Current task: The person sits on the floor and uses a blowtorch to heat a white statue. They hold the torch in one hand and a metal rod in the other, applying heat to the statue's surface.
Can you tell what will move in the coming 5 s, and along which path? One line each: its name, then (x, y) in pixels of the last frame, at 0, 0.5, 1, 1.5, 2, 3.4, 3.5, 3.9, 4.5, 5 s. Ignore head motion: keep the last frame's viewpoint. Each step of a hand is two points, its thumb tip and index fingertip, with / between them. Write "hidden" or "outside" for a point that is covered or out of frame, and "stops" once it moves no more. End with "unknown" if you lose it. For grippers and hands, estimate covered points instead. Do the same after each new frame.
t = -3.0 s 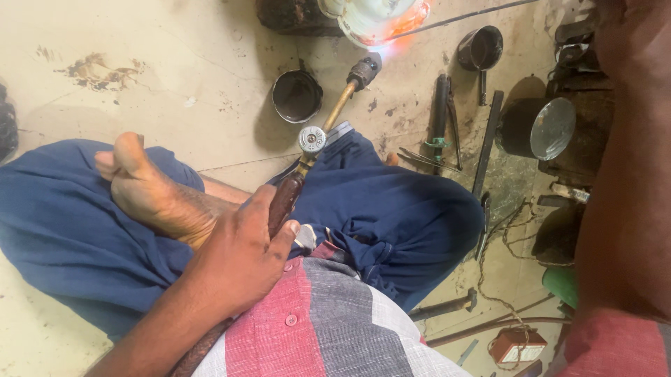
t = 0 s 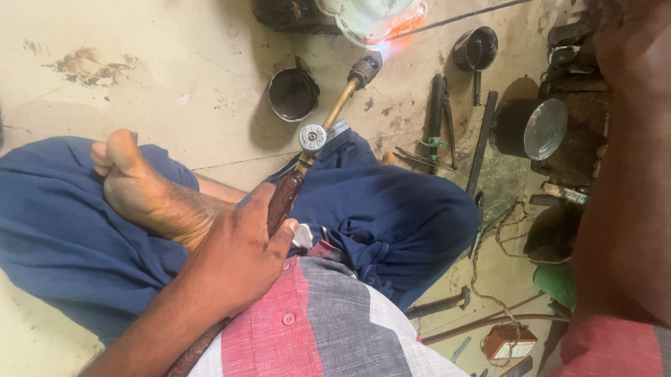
brass blowtorch with brown handle: (312, 151) (314, 150) (300, 152) (302, 151) (292, 154) (285, 150) (286, 150) (274, 145) (283, 149) (282, 150)
long thin metal rod: (484, 10) (538, 22) (491, 112) (509, 80) (514, 51) (504, 40) (502, 39) (503, 44) (501, 53) (499, 59)
left hand: (292, 222)/(274, 191) (293, 222)/(274, 194) (283, 223)/(263, 204) (284, 226)/(269, 196) (281, 225)/(267, 203) (272, 223)/(260, 201) (275, 223)/(261, 201) (270, 221)/(256, 204) (273, 224)/(257, 201) (273, 222)/(259, 197)
right hand: (621, 0)/outside (635, 85)/(627, 77) (537, 162)/(533, 155) (565, 102)/(546, 105) (577, 71)/(556, 70) (559, 53)/(545, 52) (558, 54)/(544, 52) (551, 56)/(540, 55) (550, 69)/(535, 62) (543, 69)/(529, 67)

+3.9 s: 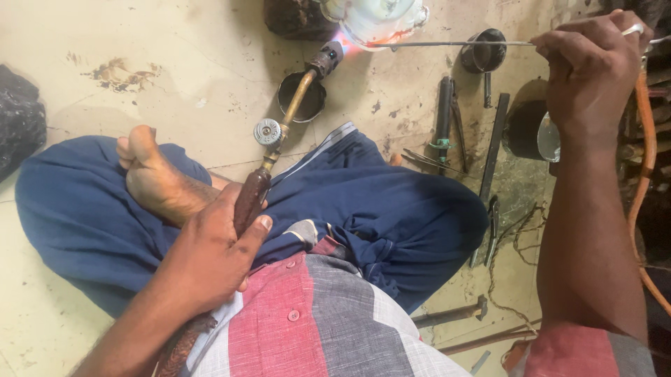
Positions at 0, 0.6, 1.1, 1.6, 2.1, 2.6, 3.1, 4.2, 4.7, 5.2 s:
long thin metal rod: (503, 43) (503, 52) (501, 58) (501, 63) (500, 63) (487, 62) (495, 66) (497, 68) (489, 66) (487, 71)
right hand: (553, 52)/(542, 51) (555, 65)/(539, 59) (547, 65)/(532, 64) (548, 70)/(532, 72) (538, 65)/(526, 69) (524, 65)/(514, 70) (534, 71)/(521, 75) (533, 67)/(517, 75) (523, 68)/(514, 75) (520, 73)/(507, 80)

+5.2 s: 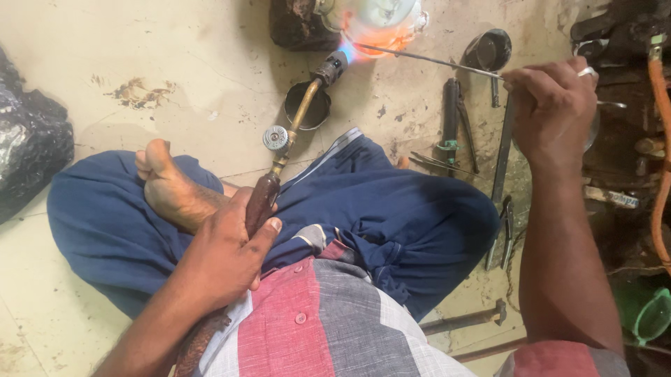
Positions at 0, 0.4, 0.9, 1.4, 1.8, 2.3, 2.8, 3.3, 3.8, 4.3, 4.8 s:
brass blowtorch with brown handle: (282, 153) (279, 153) (277, 151) (276, 148) (274, 147) (273, 146) (271, 146) (271, 146) (271, 143) (271, 147) (260, 149)
long thin metal rod: (486, 73) (487, 78) (480, 77) (474, 75) (474, 74) (471, 78) (468, 82) (468, 85) (467, 81) (465, 81) (479, 86)
left hand: (281, 216)/(267, 206) (277, 215)/(266, 206) (275, 214)/(265, 206) (272, 214)/(262, 204) (268, 215)/(259, 206) (274, 211)/(262, 202) (268, 211)/(260, 198) (274, 208)/(265, 202) (270, 210)/(261, 202) (273, 209)/(264, 202) (264, 215)/(255, 204)
right hand: (520, 73)/(508, 82) (523, 83)/(511, 87) (509, 84)/(503, 86) (504, 86)/(498, 84) (503, 87)/(496, 85) (503, 96)/(493, 90) (496, 96)/(487, 93) (494, 97)/(487, 96) (496, 99)/(487, 94) (493, 96)/(487, 91) (516, 102)/(511, 107)

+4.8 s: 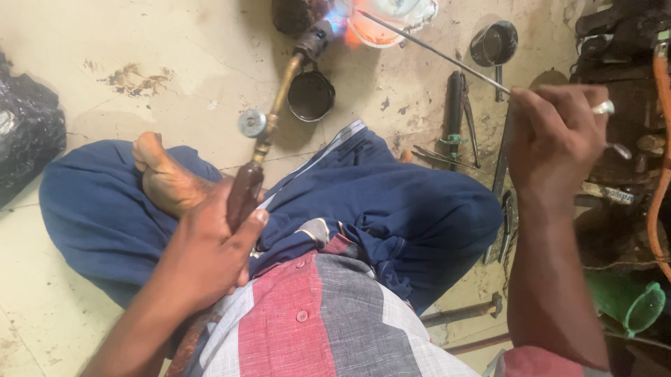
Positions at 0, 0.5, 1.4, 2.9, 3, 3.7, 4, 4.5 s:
long thin metal rod: (488, 80) (457, 125) (441, 104) (427, 93) stops
left hand: (267, 208)/(256, 197) (258, 213)/(247, 209) (255, 206)/(246, 202) (257, 202)/(248, 203) (257, 202)/(248, 203) (257, 202)/(250, 197) (257, 203)/(249, 200) (256, 203)/(250, 195)
right hand: (524, 97)/(519, 102) (489, 164)/(493, 159) (472, 137)/(469, 129) (456, 122)/(455, 115) stops

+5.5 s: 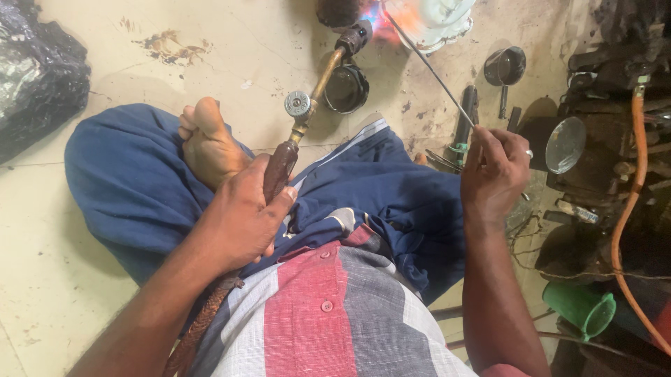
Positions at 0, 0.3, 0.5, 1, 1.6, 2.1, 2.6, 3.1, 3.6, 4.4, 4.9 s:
right hand: (479, 132)/(479, 128) (485, 133)/(485, 128) (488, 135)/(485, 129) (484, 133)/(483, 132) (491, 134)/(487, 131) (495, 136)/(491, 132) (493, 141)/(491, 136) (491, 141)/(488, 137) stops

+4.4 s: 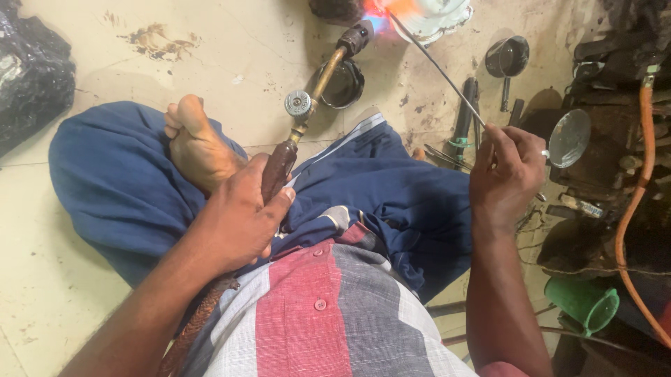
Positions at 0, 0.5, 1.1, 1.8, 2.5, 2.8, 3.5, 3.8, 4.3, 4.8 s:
brass blowtorch with brown handle: (301, 119) (301, 123) (258, 81) (238, 90) (224, 104) (190, 83) (87, 28) (106, 33) (233, 81) (251, 60)
long thin metal rod: (465, 101) (464, 103) (472, 107) (452, 117) (319, 120) (329, 100) stops
metal tweezers: (448, 157) (448, 157) (448, 157) (448, 157) (448, 157) (448, 157) (448, 157) (448, 157) (439, 142) (488, 93)
left hand: (294, 188)/(280, 186) (295, 189)/(280, 188) (261, 185)/(255, 169) (246, 195)/(242, 181) (235, 206)/(231, 187) (216, 200)/(213, 171) (148, 150)/(147, 129) (157, 154)/(162, 133) (243, 185)/(241, 162) (268, 168)/(262, 153)
right hand: (490, 134)/(489, 130) (489, 134)/(489, 130) (496, 141)/(496, 138) (476, 166)/(479, 162) (321, 149)/(319, 129) (397, 168)/(395, 152) (421, 163)/(425, 150) (424, 168)/(430, 153) (448, 139)/(447, 142) (484, 104)/(485, 102)

